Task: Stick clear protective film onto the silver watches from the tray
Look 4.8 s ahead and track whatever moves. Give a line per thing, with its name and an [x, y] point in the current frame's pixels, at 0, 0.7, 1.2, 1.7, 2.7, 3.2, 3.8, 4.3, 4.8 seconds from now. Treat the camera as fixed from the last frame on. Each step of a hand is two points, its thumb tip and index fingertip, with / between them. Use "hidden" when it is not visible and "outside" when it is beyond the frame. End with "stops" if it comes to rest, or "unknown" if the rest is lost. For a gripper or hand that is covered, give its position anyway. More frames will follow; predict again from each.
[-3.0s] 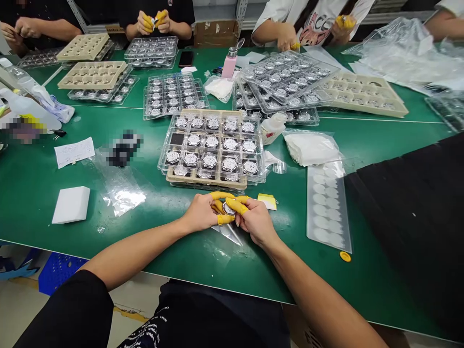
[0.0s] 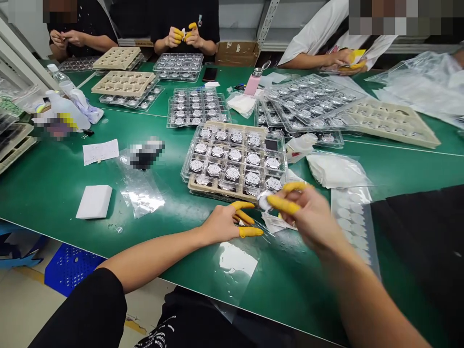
silver watch: [265, 200] [248, 216] stops
small white wiping cloth: [274, 222] [268, 216] [255, 216] [253, 222] [269, 230] [266, 233] stops
left hand: [259, 235]/[254, 208] [251, 229]/[249, 208] [250, 229]/[248, 207] [250, 232]/[249, 209] stops
right hand: [263, 196]/[278, 189] [264, 219]/[270, 218] [266, 218]/[257, 214] [263, 219]/[258, 217] [265, 218]/[262, 222] [253, 222]/[254, 226] stops

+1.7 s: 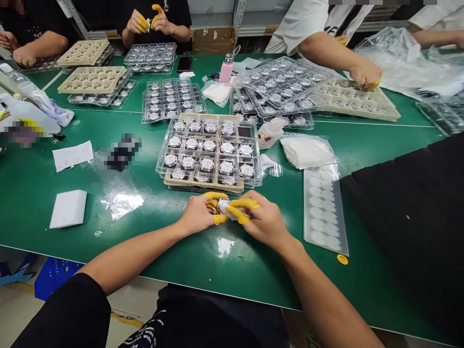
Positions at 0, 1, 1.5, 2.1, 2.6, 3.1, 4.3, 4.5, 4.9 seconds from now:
small white wiping cloth: [229, 211] [243, 217] [240, 220] [237, 221] [238, 221] [236, 221] hidden hidden [261, 214]
right hand: [237, 207]/[233, 206] [240, 206]/[238, 210] [230, 211]/[231, 215] [230, 210]/[231, 214] [230, 211]/[231, 215] [229, 212]/[230, 215] [235, 210]/[228, 207] stops

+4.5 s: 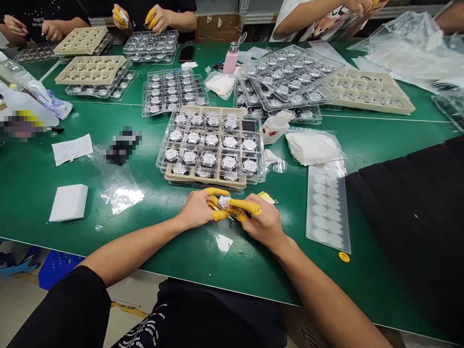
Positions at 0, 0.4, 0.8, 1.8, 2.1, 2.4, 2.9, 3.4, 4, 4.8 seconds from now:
thin metal tweezers: hidden hidden hidden [240, 224] [239, 223] [240, 222] [240, 222] [239, 221] [240, 218] [240, 213]
left hand: [227, 218]/[228, 196] [227, 219]/[228, 197] [232, 221]/[232, 195] [231, 220]/[230, 197] [231, 220]/[229, 197] [231, 220]/[229, 197] [232, 219]/[229, 197] [232, 219]/[229, 196] [236, 216]/[226, 193] [237, 220]/[222, 189]
right hand: [238, 207]/[226, 207] [237, 208]/[226, 203] [235, 207]/[237, 199] [294, 188]/[302, 183] [303, 179]/[314, 174] [285, 176]/[274, 178] [284, 181]/[278, 174] [277, 185]/[279, 180] [294, 177]/[287, 159] [284, 181]/[289, 169]

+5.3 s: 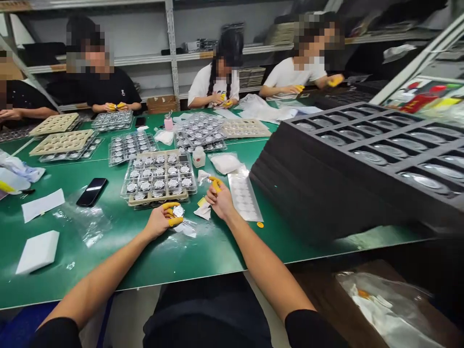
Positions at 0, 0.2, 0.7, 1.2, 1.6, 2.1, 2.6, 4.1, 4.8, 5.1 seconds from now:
small white wiping cloth: [203, 211] [203, 211] [203, 211] [206, 191] [200, 150] [198, 150] [199, 151] [172, 198] hidden hidden
right hand: [208, 187]/[212, 182] [209, 187]/[216, 180] [231, 192]/[231, 168] [213, 190]/[215, 187] [208, 149]/[207, 147] [202, 151]/[201, 149] [206, 150]/[202, 150] [184, 200]/[185, 200] [177, 211]/[178, 210] [178, 212]/[178, 213]

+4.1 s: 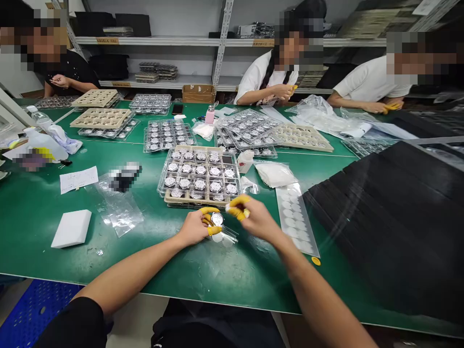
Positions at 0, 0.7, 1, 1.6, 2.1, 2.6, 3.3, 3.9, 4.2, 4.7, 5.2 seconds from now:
left hand: [222, 231]/[219, 212] [221, 228]/[216, 209] [222, 231]/[219, 212] [223, 230]/[218, 212] [221, 231]/[220, 214] [221, 234]/[225, 222] [224, 237]/[223, 218] [222, 230]/[219, 211] stops
right hand: [231, 208]/[231, 207] [218, 218]/[218, 216] [220, 219]/[219, 219] [221, 218]/[220, 218] [234, 217]/[229, 210] [231, 222]/[227, 220] [238, 212]/[236, 213] [220, 217]/[220, 217] [220, 217]/[220, 217] [219, 217]/[219, 217] [239, 205]/[230, 209]

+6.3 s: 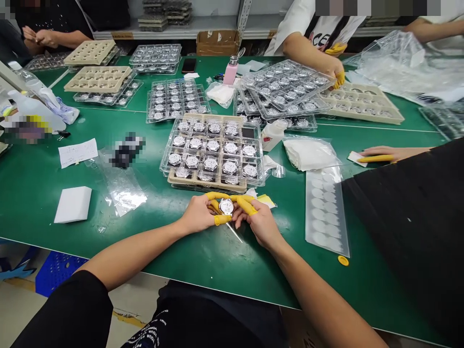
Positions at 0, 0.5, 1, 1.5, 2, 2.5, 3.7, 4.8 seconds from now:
silver watch: [226, 206] [227, 207] [227, 207] [226, 206] [227, 205] [226, 205] hidden [249, 129]
silver watch: [231, 130] [231, 130] [231, 130] [231, 130] [231, 130] [231, 130] [231, 130] [223, 206]
thin metal tweezers: [234, 233] [235, 232] [234, 233] [236, 228] [236, 227] [234, 230] [234, 228] [240, 213]
right hand: [236, 200]/[233, 207] [230, 206]/[229, 204] [230, 208]/[227, 202] [232, 212]/[229, 199] [233, 212]/[230, 199] [232, 211]/[229, 197] [228, 130]/[232, 127] [249, 198]/[250, 198]

